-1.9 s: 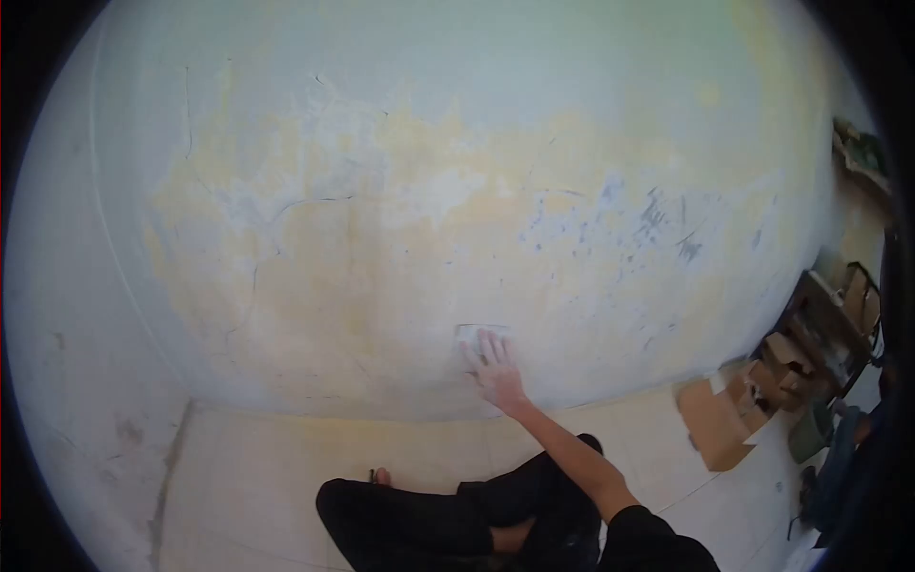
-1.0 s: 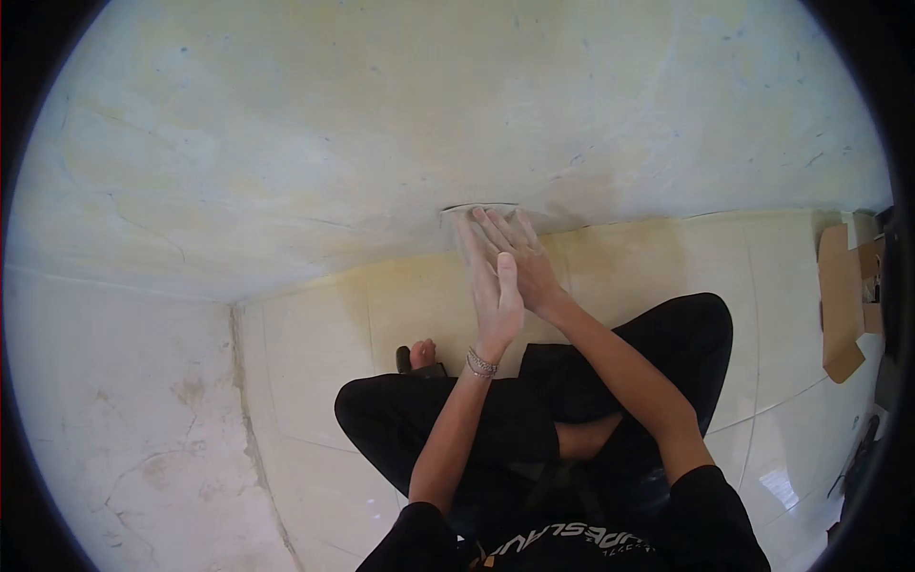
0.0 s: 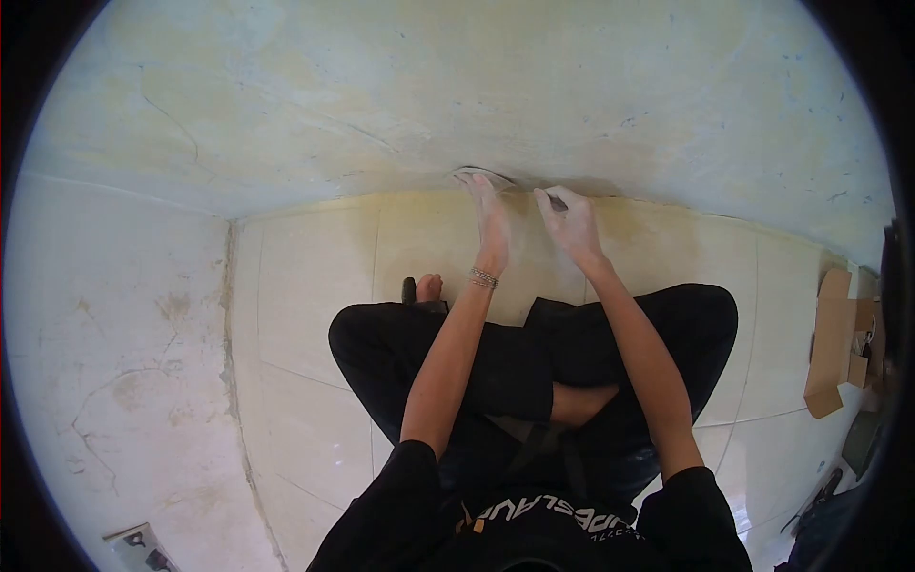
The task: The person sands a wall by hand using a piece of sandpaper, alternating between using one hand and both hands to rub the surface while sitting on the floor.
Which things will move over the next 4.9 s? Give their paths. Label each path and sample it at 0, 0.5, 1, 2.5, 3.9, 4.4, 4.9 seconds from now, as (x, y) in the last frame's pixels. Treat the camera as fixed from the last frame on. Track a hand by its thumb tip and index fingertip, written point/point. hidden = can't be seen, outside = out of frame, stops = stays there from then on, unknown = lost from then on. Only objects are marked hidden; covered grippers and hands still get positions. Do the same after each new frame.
grey folded sandpaper sheet: (485, 179) (506, 171) (470, 166) (300, 140) (355, 156) (425, 157) (395, 152)
left hand: (479, 175)/(463, 170) (518, 187)/(508, 167) (498, 175)/(459, 152) (354, 124)/(304, 136) (389, 143)/(353, 155) (445, 149)/(402, 154) (427, 145)/(384, 150)
right hand: (539, 194)/(542, 198) (537, 178)/(544, 179) (514, 191)/(514, 179) (511, 236)/(516, 240) (498, 242)/(509, 250) stops

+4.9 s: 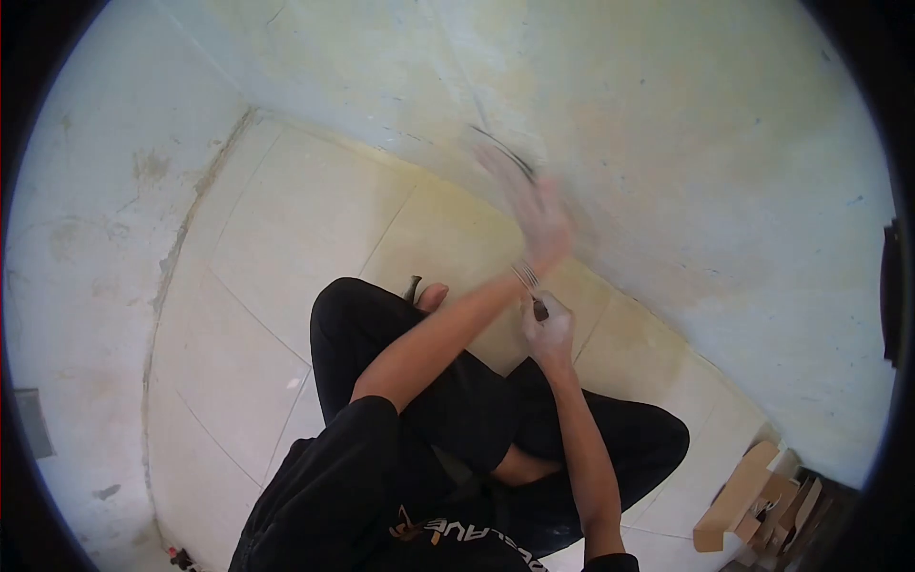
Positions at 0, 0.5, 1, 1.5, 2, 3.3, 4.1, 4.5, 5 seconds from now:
grey folded sandpaper sheet: (497, 154) (441, 117) (413, 112) (473, 136) (528, 169) (528, 174) (524, 171) (522, 177) (513, 153)
left hand: (536, 171)/(485, 144) (501, 140)/(451, 121) (473, 124)/(431, 118) (511, 148)/(468, 133) (554, 173)/(502, 148) (558, 175)/(502, 152) (560, 178)/(502, 151) (566, 185)/(509, 151) (568, 171)/(504, 133)

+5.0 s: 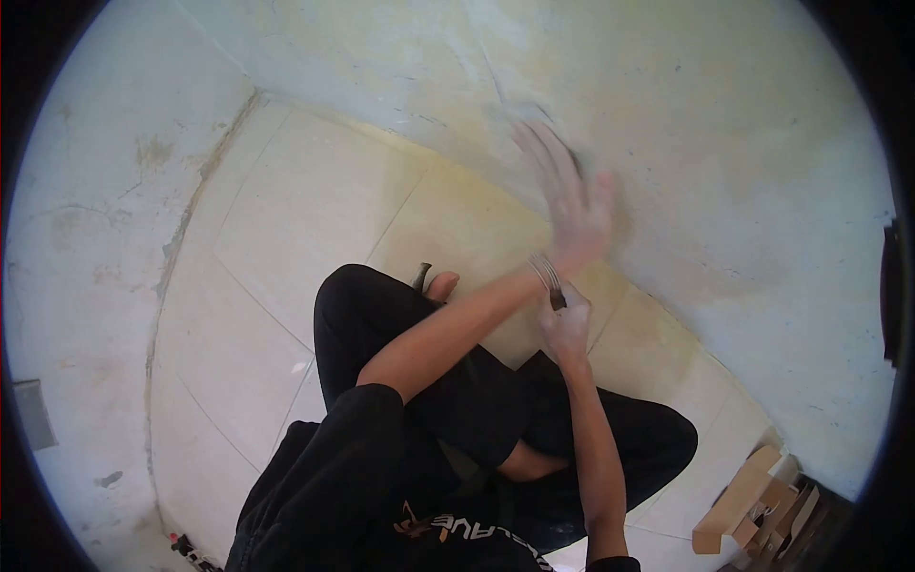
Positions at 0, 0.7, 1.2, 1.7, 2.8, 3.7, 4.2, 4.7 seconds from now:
grey folded sandpaper sheet: (533, 137) (493, 113) (555, 152) (556, 157) (482, 127) (486, 126) (504, 149) (501, 143)
left hand: (591, 159)/(524, 117) (553, 118)/(480, 99) (612, 174)/(541, 127) (619, 180)/(544, 136) (553, 147)/(506, 127) (527, 135)/(486, 104) (522, 139)/(494, 120) (533, 141)/(498, 120)

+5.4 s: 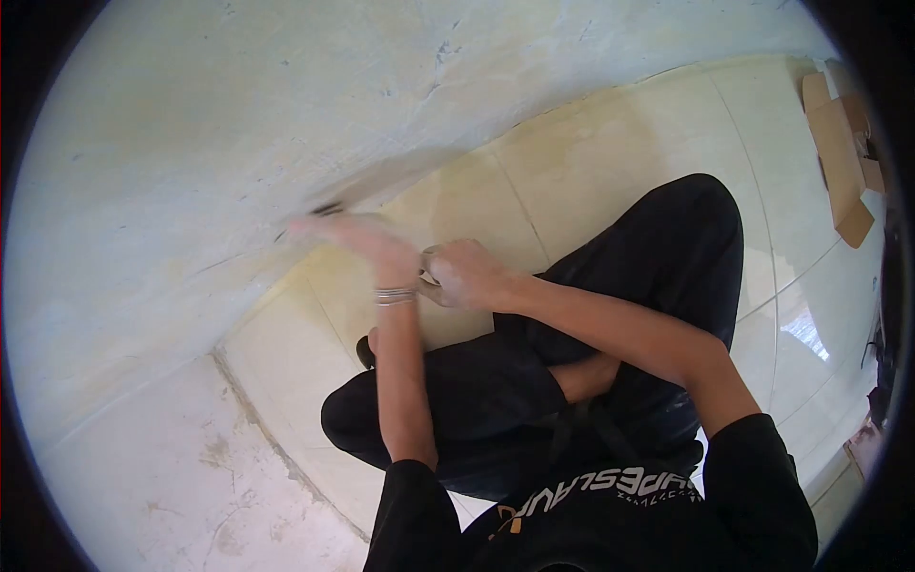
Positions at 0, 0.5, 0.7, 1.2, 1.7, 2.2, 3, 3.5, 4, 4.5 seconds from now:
grey folded sandpaper sheet: (309, 225) (308, 216) (283, 227) (325, 151) (358, 135) (455, 115) (459, 112) (471, 109) (489, 89) (525, 75)
left hand: (310, 222)/(278, 223) (325, 211)/(285, 216) (306, 199)/(271, 222) (394, 163)/(336, 134) (356, 176)/(354, 142) (252, 212)/(234, 197) (332, 157)/(183, 233) (334, 154)/(193, 232) (332, 157)/(193, 231) unknown
right hand: (419, 283)/(434, 275) (424, 288)/(437, 279) (417, 282)/(432, 274) (413, 282)/(428, 274) (405, 223)/(385, 171) (402, 147)/(474, 104) (424, 142)/(490, 96) (430, 141)/(493, 96) (445, 124)/(513, 84) (471, 104)/(538, 77)

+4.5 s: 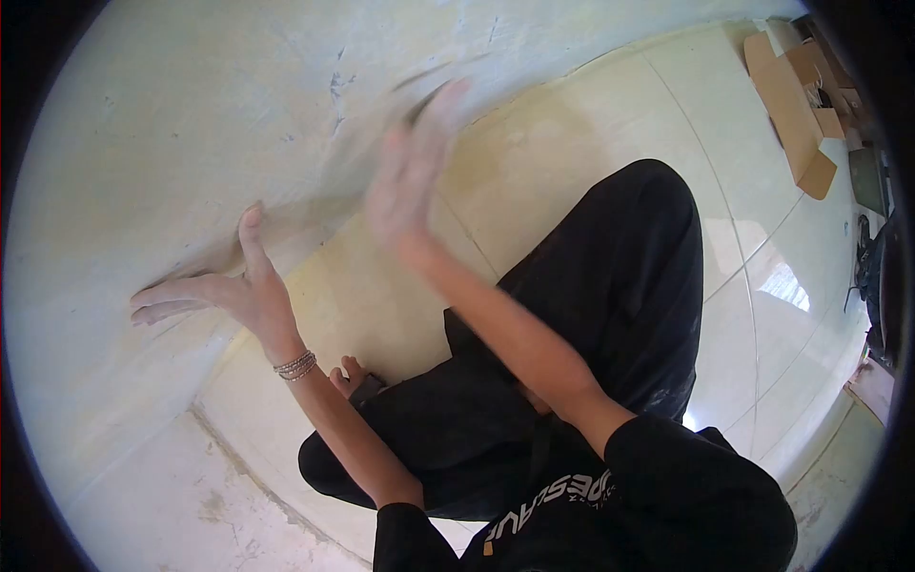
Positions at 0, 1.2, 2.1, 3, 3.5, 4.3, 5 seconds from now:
grey folded sandpaper sheet: (443, 89) (396, 129) (406, 123) (396, 121) (391, 119) (382, 135) (475, 58)
right hand: (390, 128)/(458, 88) (357, 168)/(424, 114) (372, 155)/(433, 109) unknown

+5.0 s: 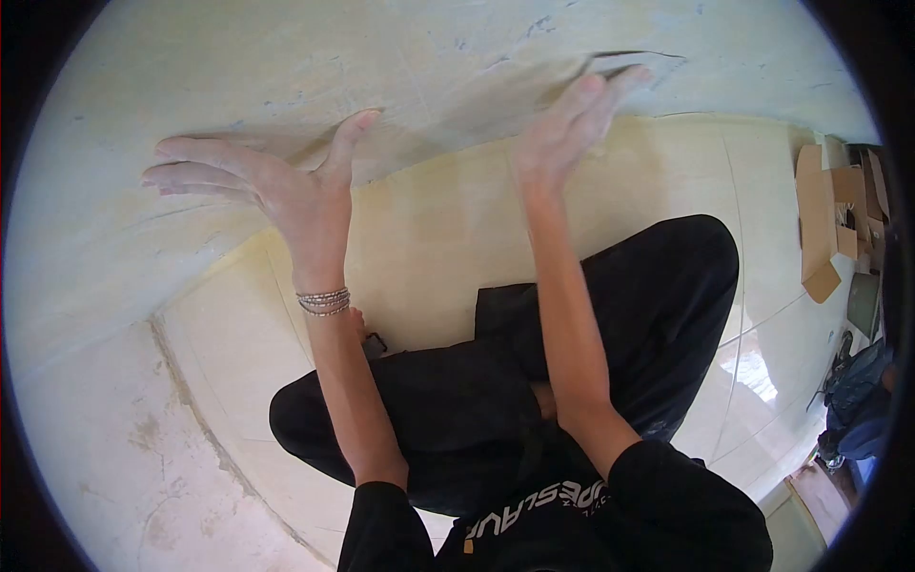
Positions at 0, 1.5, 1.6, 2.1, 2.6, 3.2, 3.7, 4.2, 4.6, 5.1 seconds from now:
grey folded sandpaper sheet: (632, 73) (693, 84) (625, 82) (550, 103) (574, 88) (642, 79) (589, 74) (520, 85) (666, 62) (545, 82)
right hand: (575, 77)/(630, 71) (637, 71)/(669, 82) (589, 75)/(639, 84) (513, 103)/(575, 98) (514, 99)/(583, 92) (572, 71)/(628, 80) (527, 77)/(602, 74) (463, 110)/(545, 80) (588, 57)/(643, 61) (503, 95)/(572, 77)

